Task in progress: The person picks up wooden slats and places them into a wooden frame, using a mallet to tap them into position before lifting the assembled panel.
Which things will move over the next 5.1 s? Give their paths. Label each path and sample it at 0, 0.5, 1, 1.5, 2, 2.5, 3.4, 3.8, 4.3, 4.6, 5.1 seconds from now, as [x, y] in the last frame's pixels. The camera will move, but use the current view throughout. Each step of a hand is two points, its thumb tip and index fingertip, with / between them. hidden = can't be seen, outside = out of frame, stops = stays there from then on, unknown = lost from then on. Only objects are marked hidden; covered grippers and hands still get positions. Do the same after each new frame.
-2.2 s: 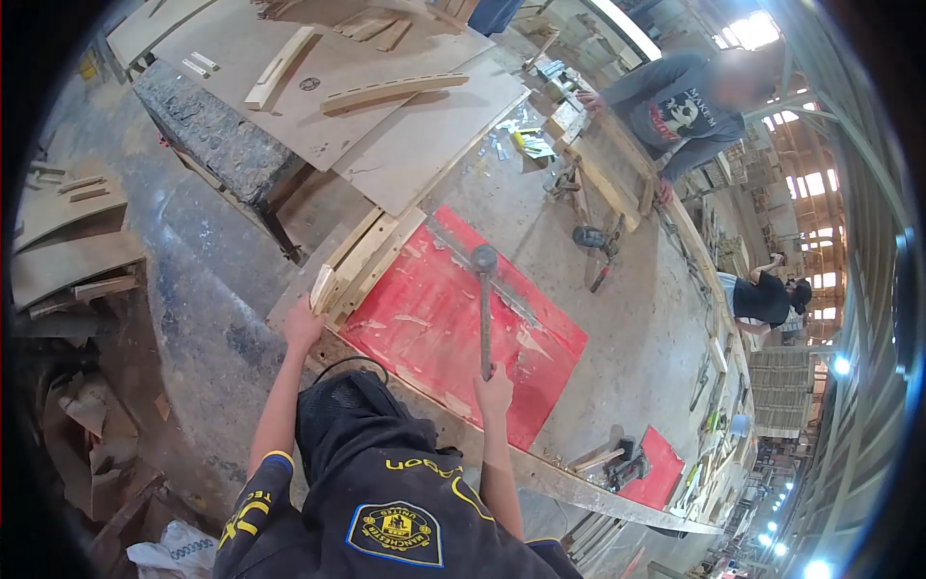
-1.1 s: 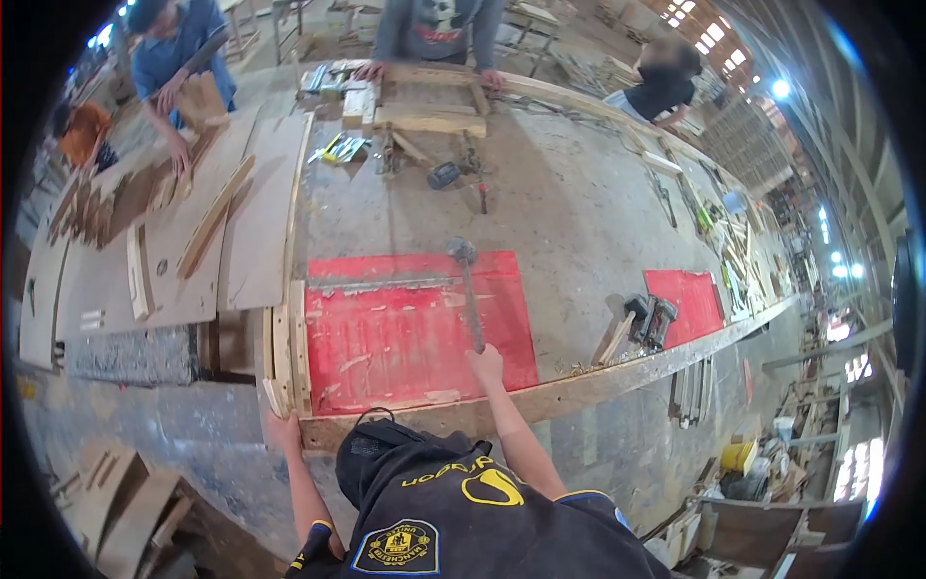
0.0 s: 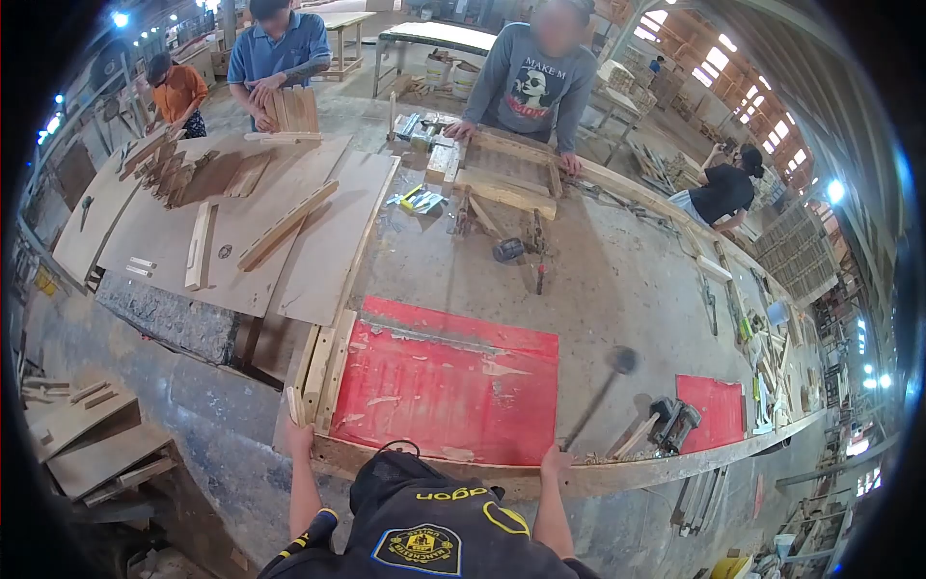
long-handled black mallet: [600, 395] [576, 392] [607, 376] [586, 384] [596, 390] [576, 373] [570, 387] [558, 388] [558, 395] stops
bunch of thin wooden spacer sticks: [295, 407] [296, 406] [296, 407] [295, 405] [295, 405] [296, 406] [297, 406] [297, 406] [295, 405] [307, 395] [391, 387]
left hand: [313, 426]/[298, 416] [311, 426]/[298, 417] [311, 424]/[298, 415] [310, 427]/[296, 417] [311, 425]/[297, 416] [311, 425]/[297, 416] [312, 424]/[296, 418] [317, 424]/[307, 413] [309, 424]/[299, 412] [324, 414]/[321, 413] [397, 405]/[376, 391]
right hand: [567, 438]/[563, 447] [534, 432]/[532, 439] [560, 408]/[561, 418] [542, 423]/[541, 429] [541, 427]/[541, 435] [535, 422]/[533, 427] [528, 431]/[529, 436] [521, 433]/[523, 438] [517, 452]/[543, 443] stops

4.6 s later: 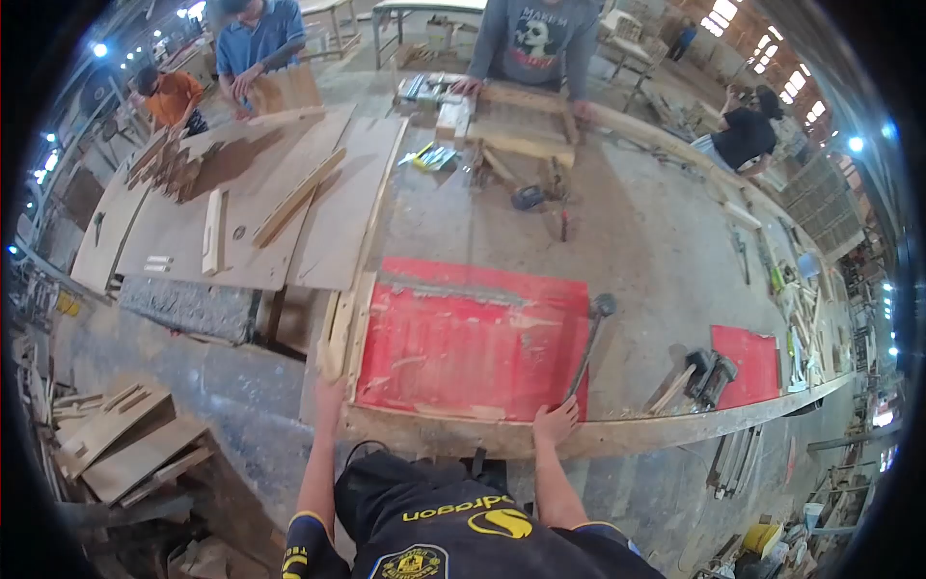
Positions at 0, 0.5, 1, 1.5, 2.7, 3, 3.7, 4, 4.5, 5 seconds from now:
bunch of thin wooden spacer sticks: [328, 362] [416, 347] [423, 365] stops
curved wooden rail with slots: [299, 195] [299, 195] [299, 195] [299, 195] [299, 195] [299, 195] [299, 195] [299, 195] [299, 195] [326, 204]
left hand: [346, 379]/[344, 379] [423, 365]/[399, 352] [302, 364]/[302, 369] [320, 413]/[337, 407] [325, 420]/[331, 423] [317, 415]/[312, 430] [321, 414]/[313, 431] [334, 422]/[328, 437] [264, 259]/[245, 252] [313, 238]/[305, 242]
right hand: [550, 406]/[577, 396] [551, 407]/[578, 397] [578, 414]/[606, 415] [619, 450]/[604, 431] [617, 449]/[595, 436] [613, 437]/[594, 431] [578, 426]/[563, 430] [565, 412]/[553, 419] [557, 402]/[546, 412] [564, 432]/[552, 442]

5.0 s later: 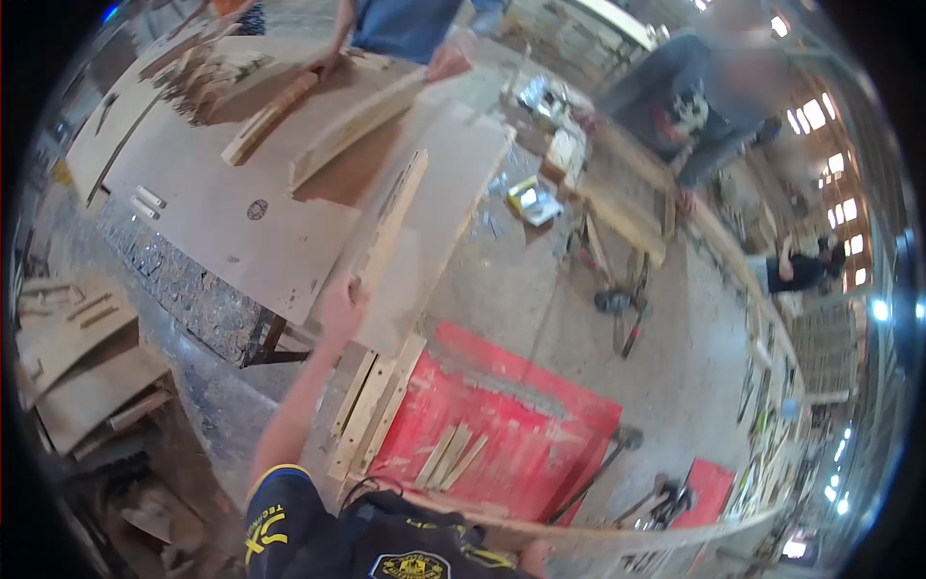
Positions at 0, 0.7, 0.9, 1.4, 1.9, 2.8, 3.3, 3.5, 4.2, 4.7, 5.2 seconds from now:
bunch of thin wooden spacer sticks: [450, 457] [450, 457] [450, 457] [450, 457] [456, 451] [570, 475] [549, 477] [548, 480] [413, 415] [453, 414] [436, 412]
curved wooden rail with slots: [391, 229] [504, 351] [516, 368] stops
slatted wooden panel: [356, 127] [356, 127] [396, 225] [419, 238] [464, 394] [480, 448] [474, 459] [466, 455] stops
left hand: [368, 291]/[354, 289] [491, 419]/[488, 411] [366, 309]/[344, 295] [399, 282]/[390, 282] [401, 453]/[403, 451] [420, 445]/[412, 430] [414, 493]/[414, 478] [400, 463]/[404, 452] [420, 390]/[437, 370] [434, 399]/[449, 383] [417, 383]/[443, 369]
right hand: [550, 535]/[534, 535] [516, 400]/[529, 372] [530, 389]/[533, 362] [501, 447]/[512, 433] [442, 473]/[484, 459] [566, 485]/[566, 487] [541, 489]/[544, 494] [534, 484]/[535, 489] [404, 437]/[416, 436] [442, 428]/[453, 429] [433, 432]/[444, 431]

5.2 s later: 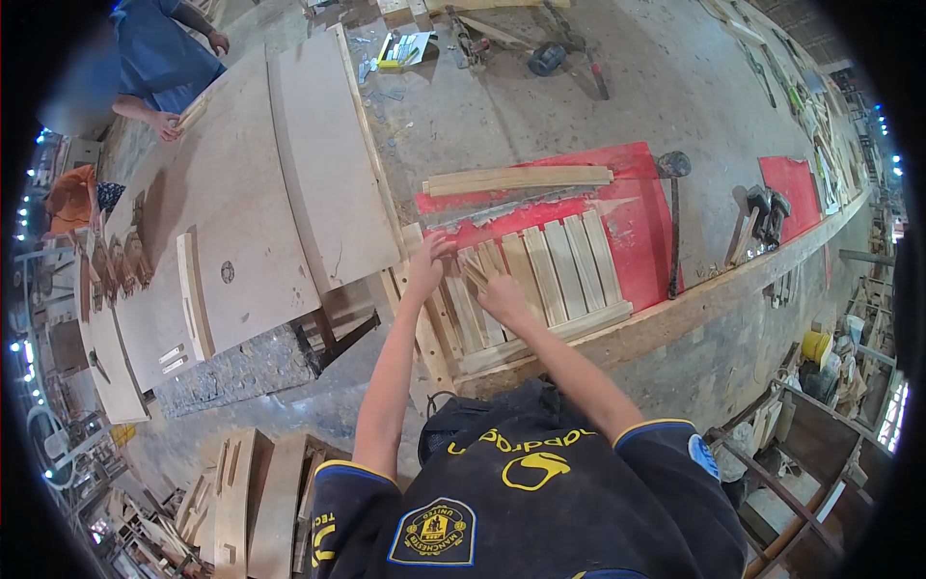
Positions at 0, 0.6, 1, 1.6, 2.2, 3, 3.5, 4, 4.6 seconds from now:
bunch of thin wooden spacer sticks: [477, 272] [518, 264] [503, 257] [506, 257] [515, 254] [543, 235] [530, 251] [549, 242] [574, 234]
left hand: [435, 262]/[445, 233] [481, 251]/[491, 223] [481, 252]/[483, 224] [483, 237]/[488, 220] [484, 241]/[491, 224] [498, 241]/[500, 220] [504, 248]/[506, 223] [530, 243]/[535, 219] [551, 231]/[556, 209]
right hand: [483, 291]/[493, 282] [516, 288]/[522, 281] [507, 274]/[520, 263] [511, 279]/[519, 271] [511, 277]/[521, 267] [533, 255]/[540, 253] [533, 268]/[539, 261] [552, 255]/[556, 253] [578, 246]/[580, 246]

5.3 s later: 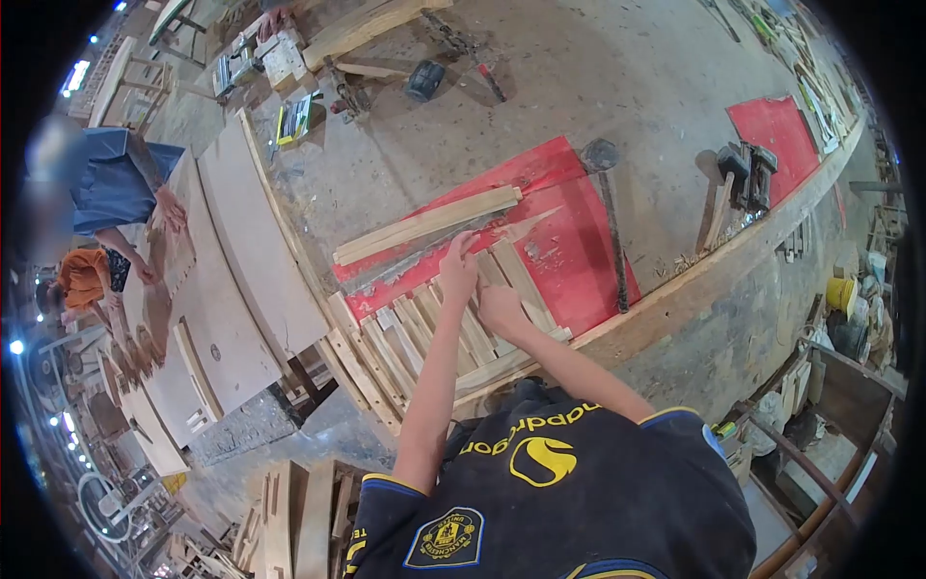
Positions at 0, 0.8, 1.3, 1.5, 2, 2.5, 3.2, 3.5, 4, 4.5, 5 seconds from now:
long-handled black mallet: [612, 219] [612, 219] [612, 219] [612, 219] [612, 219] [597, 242] [369, 286] [350, 293] [369, 283] [308, 204] [322, 225]
bunch of thin wooden spacer sticks: [479, 282] [491, 279] [496, 297] [495, 293] hidden hidden hidden hidden hidden hidden hidden
curved wooden rail with slots: [428, 223] [428, 223] [428, 223] [428, 223] [428, 223] [434, 267] [407, 283] [404, 283] [413, 275] stops
left hand: [467, 254]/[468, 231] [433, 295]/[433, 283] [494, 292]/[488, 300] [494, 291]/[489, 300] [420, 242]/[404, 223] [420, 286]/[403, 266] [410, 298]/[384, 284] [411, 289]/[388, 280] [461, 270]/[441, 258] [489, 254]/[460, 241] [497, 254]/[465, 235]
right hand: [485, 296]/[486, 289] [497, 291]/[504, 290] [506, 285]/[510, 284] [505, 282]/[509, 280] [506, 268]/[520, 267] [592, 237]/[594, 244] [369, 305]/[372, 298] [354, 312]/[353, 309] [365, 301]/[367, 300] [303, 241]/[310, 234] [321, 258]/[324, 253]

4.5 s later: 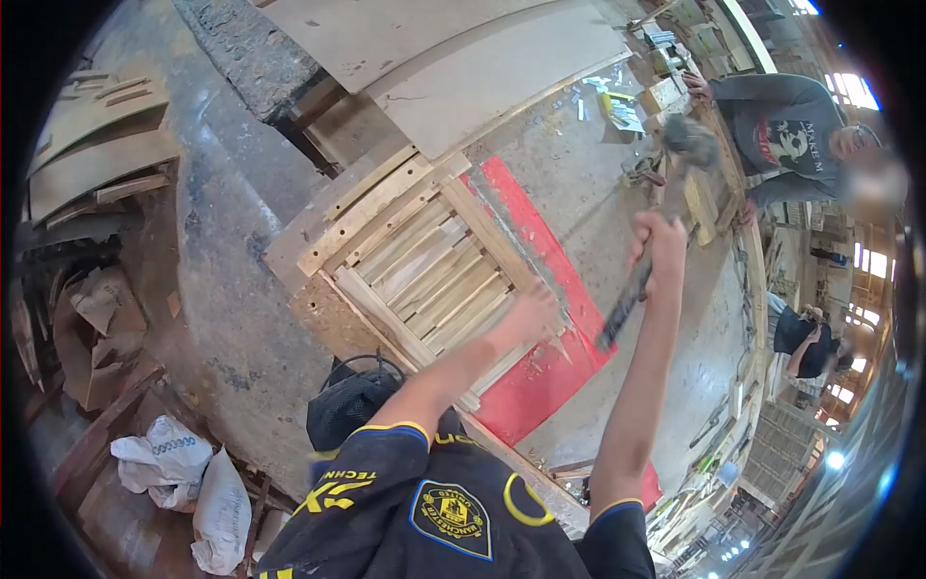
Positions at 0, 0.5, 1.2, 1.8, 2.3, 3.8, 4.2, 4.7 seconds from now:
long-handled black mallet: [663, 220] [639, 219] [847, 372] [645, 457] [516, 461] hidden [579, 514] [579, 514]
curved wooden rail with slots: [501, 250] [499, 252] [506, 261] [506, 261] [520, 281] [606, 500] [622, 465] [708, 386]
slatted wooden panel: [433, 292] [433, 292] [433, 292] [433, 292] [461, 314] [566, 473] [604, 441] [697, 362]
single thin wooden stick: hidden hidden hidden hidden hidden [564, 457] [481, 338] [443, 294]
left hand: [549, 329]/[555, 301] [546, 334]/[555, 302] [473, 384]/[499, 373] [494, 350]/[501, 341] [510, 278]/[514, 244] [559, 462]/[556, 452] [482, 342]/[466, 336] [449, 294]/[438, 287]
right hand: [640, 214]/[643, 221] [623, 231]/[621, 229] [845, 334]/[837, 335] [608, 462]/[612, 463] [482, 461]/[482, 462] [540, 544]/[531, 524] [585, 486]/[580, 471] [592, 403]/[582, 401]

